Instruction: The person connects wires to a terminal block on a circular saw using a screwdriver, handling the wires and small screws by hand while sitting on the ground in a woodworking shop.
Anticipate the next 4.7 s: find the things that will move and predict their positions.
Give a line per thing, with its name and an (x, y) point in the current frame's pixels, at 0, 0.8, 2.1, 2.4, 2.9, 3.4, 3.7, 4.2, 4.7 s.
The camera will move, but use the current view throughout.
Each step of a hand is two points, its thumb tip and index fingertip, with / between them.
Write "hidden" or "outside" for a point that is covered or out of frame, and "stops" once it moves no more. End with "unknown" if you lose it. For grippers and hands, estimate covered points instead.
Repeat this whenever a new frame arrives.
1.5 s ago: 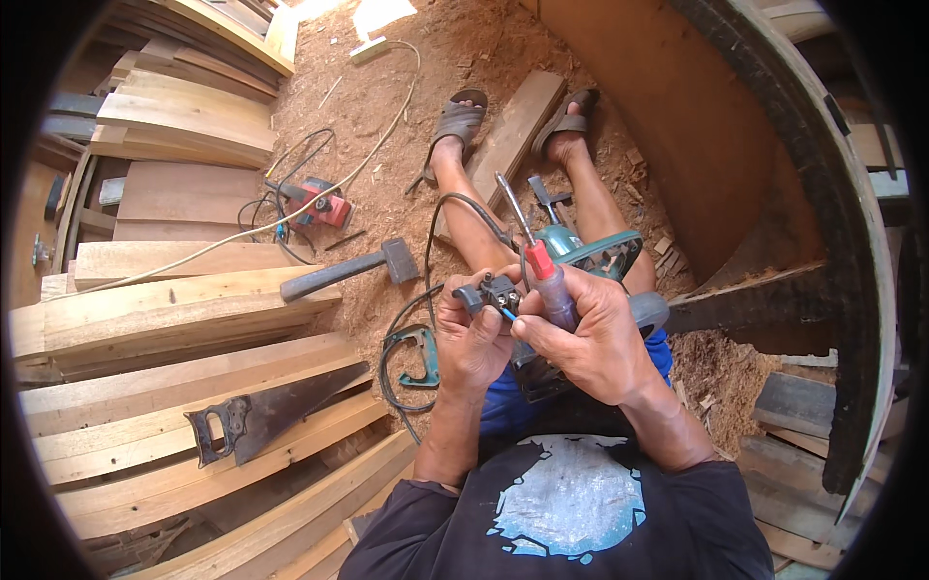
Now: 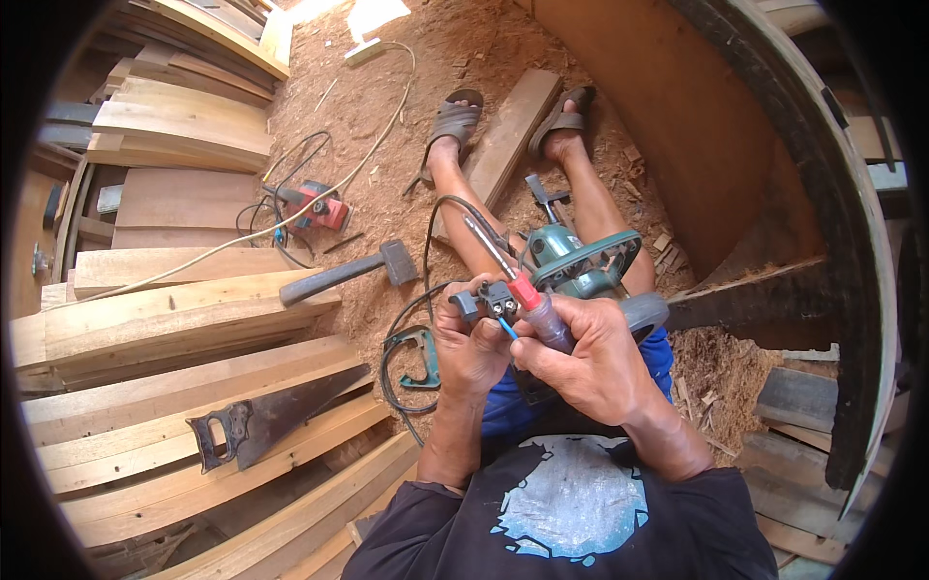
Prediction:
screwdriver with red and purple handle: (527, 296) (536, 281) (542, 272) (529, 293) (533, 295) (535, 292) (539, 288) (536, 291) (550, 284)
left hand: (491, 331)/(477, 283) (493, 334)/(477, 289) (494, 328)/(480, 289) (492, 325)/(480, 291) (495, 326)/(488, 287) (495, 319)/(488, 276) (498, 313)/(496, 274) (492, 321)/(496, 277) (499, 325)/(498, 274)
right hand: (523, 345)/(533, 345) (521, 337)/(536, 346) (522, 325)/(527, 331) (523, 341)/(532, 347) (523, 340)/(515, 337) (521, 335)/(513, 327) (520, 331)/(513, 323) (519, 334)/(523, 327) (519, 335)/(519, 315)

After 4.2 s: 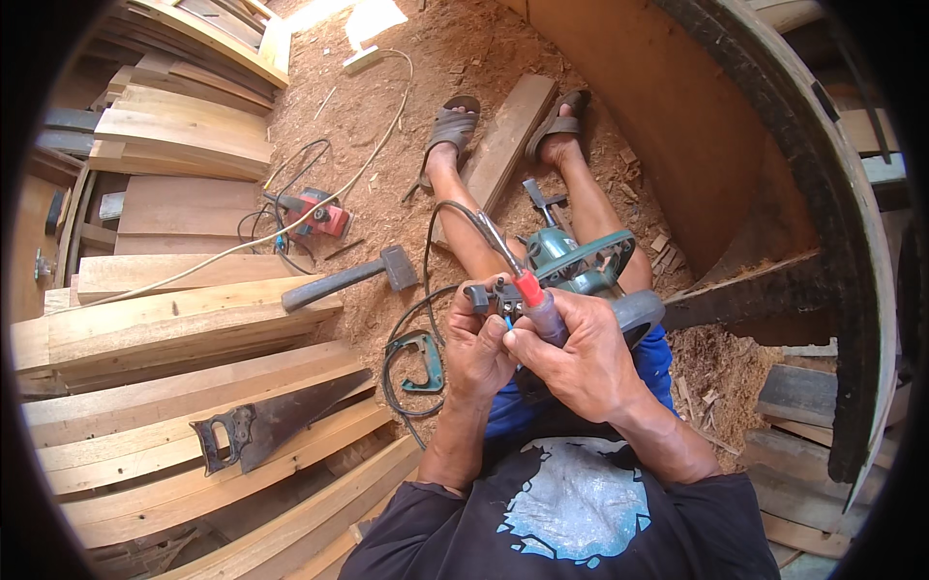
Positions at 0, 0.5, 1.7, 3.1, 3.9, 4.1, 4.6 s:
screwdriver with red and purple handle: (531, 291) (544, 284) (612, 314) (582, 300) (585, 283) (581, 283) (575, 288)
blue wire: (509, 323) (508, 324) (531, 356) stops
left hand: (489, 322)/(492, 279) (495, 325)/(494, 276) (487, 329)/(501, 278) (508, 327)/(522, 280) (500, 325)/(522, 279) (497, 325)/(516, 276) (497, 326)/(521, 281)
right hand: (516, 333)/(519, 327) (515, 334)/(515, 315) (668, 354)/(659, 295) (666, 315)/(641, 283) (671, 289)/(675, 229) (660, 254)/(666, 236) (662, 311)/(658, 230)

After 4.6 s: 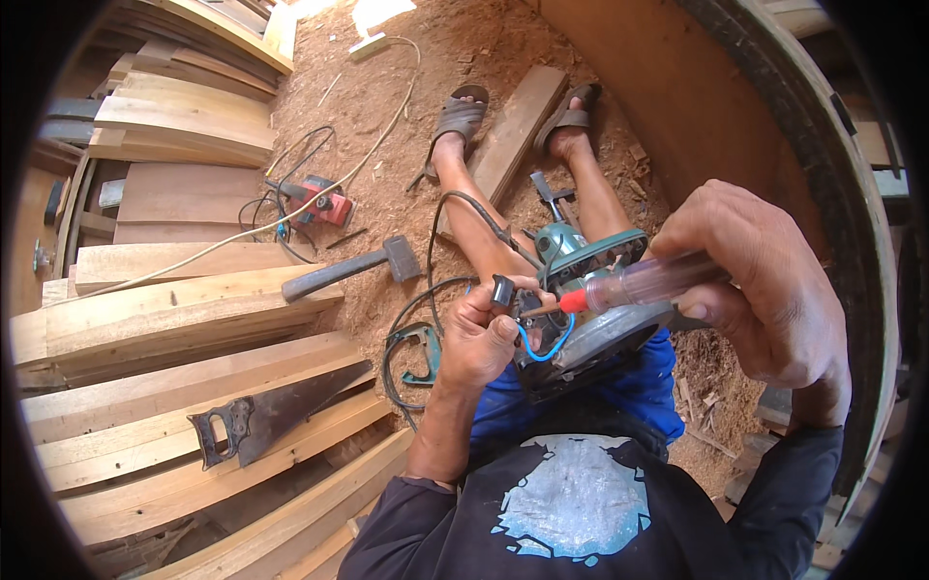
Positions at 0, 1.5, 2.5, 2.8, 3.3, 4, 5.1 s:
screwdriver with red and purple handle: (592, 296) (597, 235) (523, 277) (533, 272) (541, 254) (537, 277) (540, 277)
black switch with terminal block: (517, 297) (480, 289) (485, 301) (492, 300) (485, 284) (487, 292) (488, 293)
blue wire: (541, 358) (528, 342) (504, 326) (509, 320) (519, 330) (504, 317) (507, 318)
left hand: (505, 327)/(530, 280) (473, 315)/(463, 267) (480, 325)/(468, 284) (485, 327)/(483, 277) (481, 308)/(473, 261) (482, 316)/(466, 277) (483, 316)/(464, 281)
right hand: (683, 327)/(680, 238) (587, 314)/(592, 288) (524, 336)/(525, 307) (528, 332)/(539, 314) (535, 306)/(550, 295) (514, 334)/(531, 313) (527, 329)/(533, 309)

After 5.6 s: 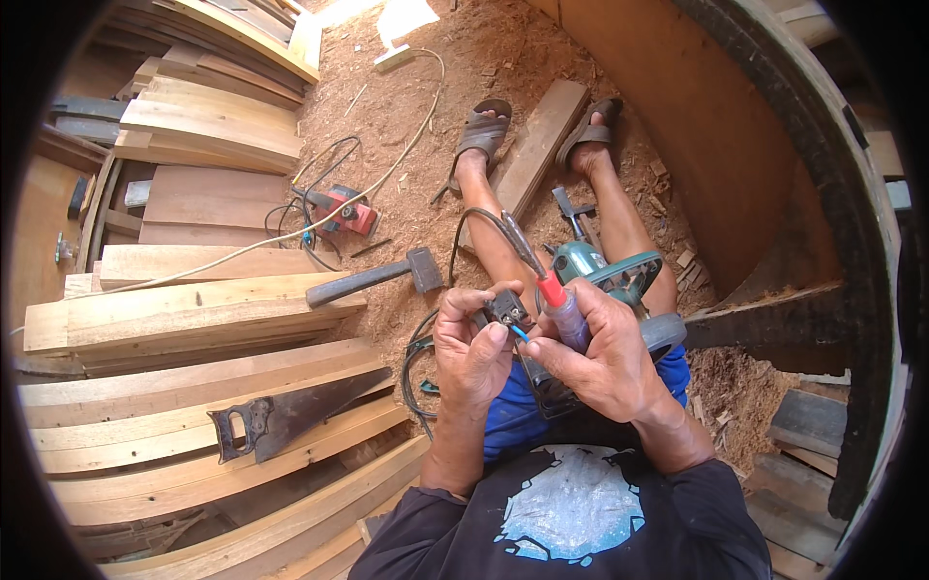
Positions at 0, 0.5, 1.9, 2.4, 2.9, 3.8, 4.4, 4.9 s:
screwdriver with red and purple handle: (553, 293) (554, 295) (564, 290) (591, 306) (587, 364) (573, 364) stops
blue wire: (520, 333) (520, 334) (519, 335) (542, 356) (541, 360) (543, 353) stops
right hand: (531, 347)/(548, 327) (538, 344)/(547, 326) (538, 347)/(536, 301) (617, 363)/(604, 308) (627, 404)/(615, 351) (601, 407)/(598, 354) stops

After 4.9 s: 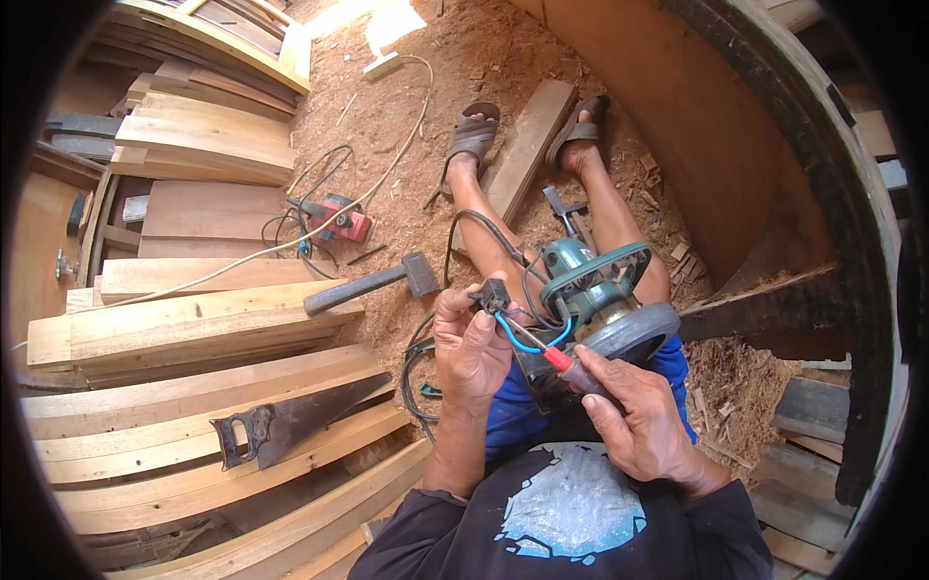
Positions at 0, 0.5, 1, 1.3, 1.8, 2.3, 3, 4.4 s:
screwdriver with red and purple handle: (560, 361) (557, 363) (563, 360) (563, 360) (608, 263) (550, 243) (545, 259) (550, 275)
black switch with terminal block: (492, 296) (492, 296) (496, 295) (502, 292) (515, 297) (512, 299) (522, 301) (520, 299)
blue wire: (528, 349) (528, 350) (532, 348) (535, 346) (549, 353) (541, 313) (535, 317) (533, 339)
left hand: (483, 320)/(468, 293) (489, 322)/(468, 296) (495, 318)/(476, 291) (500, 316)/(480, 287) (515, 315)/(504, 277) (516, 310)/(503, 285) (519, 324)/(506, 288) (511, 326)/(512, 268)
right hand: (593, 404)/(587, 347) (586, 404)/(577, 354) (597, 397)/(581, 351) (594, 400)/(577, 354) (598, 324)/(603, 297) (549, 313)/(561, 284) (549, 328)/(557, 300) (549, 342)/(561, 313)

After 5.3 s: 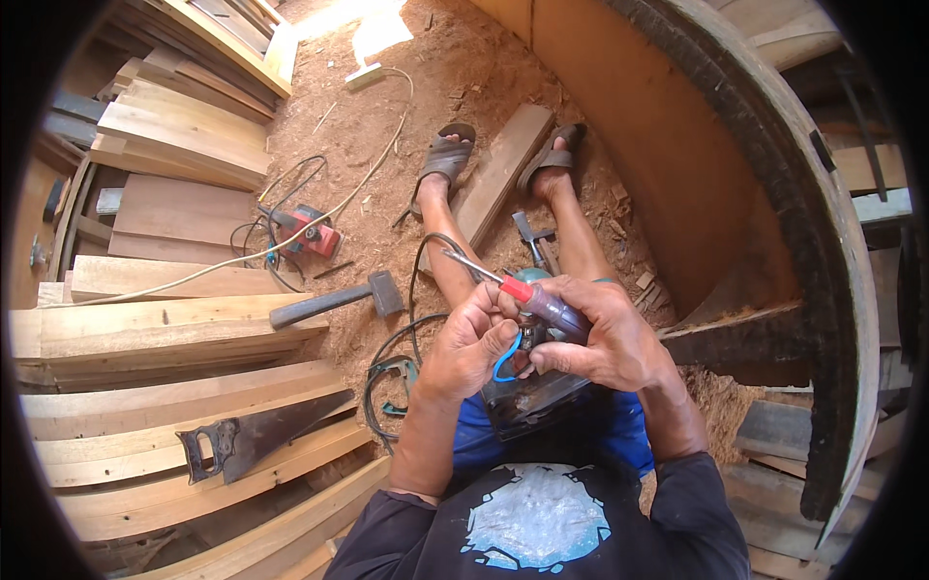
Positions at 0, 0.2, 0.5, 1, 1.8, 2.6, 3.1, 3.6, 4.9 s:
screwdriver with red and purple handle: (521, 291) (515, 284) (521, 270) (531, 277) (544, 265) (528, 270) (531, 268) (614, 346) (607, 349)
blue wire: (501, 361) (492, 360) (493, 341) (506, 334) (524, 339) (499, 337) (512, 338) (509, 371) (495, 337)
left hand: (506, 321)/(518, 305) (498, 333)/(508, 312) (507, 338)/(502, 314) (506, 338)/(511, 331) (515, 350)/(510, 341) (492, 341)/(496, 331) (505, 341)/(504, 331) (497, 336)/(501, 328) (522, 341)/(509, 326)
right hand: (541, 359)/(530, 298) (535, 341)/(525, 301) (537, 323)/(530, 284) (541, 334)/(532, 293) (546, 325)/(538, 289) (534, 335)/(527, 291) (539, 331)/(531, 288) (660, 380)/(652, 340) (656, 380)/(639, 346)

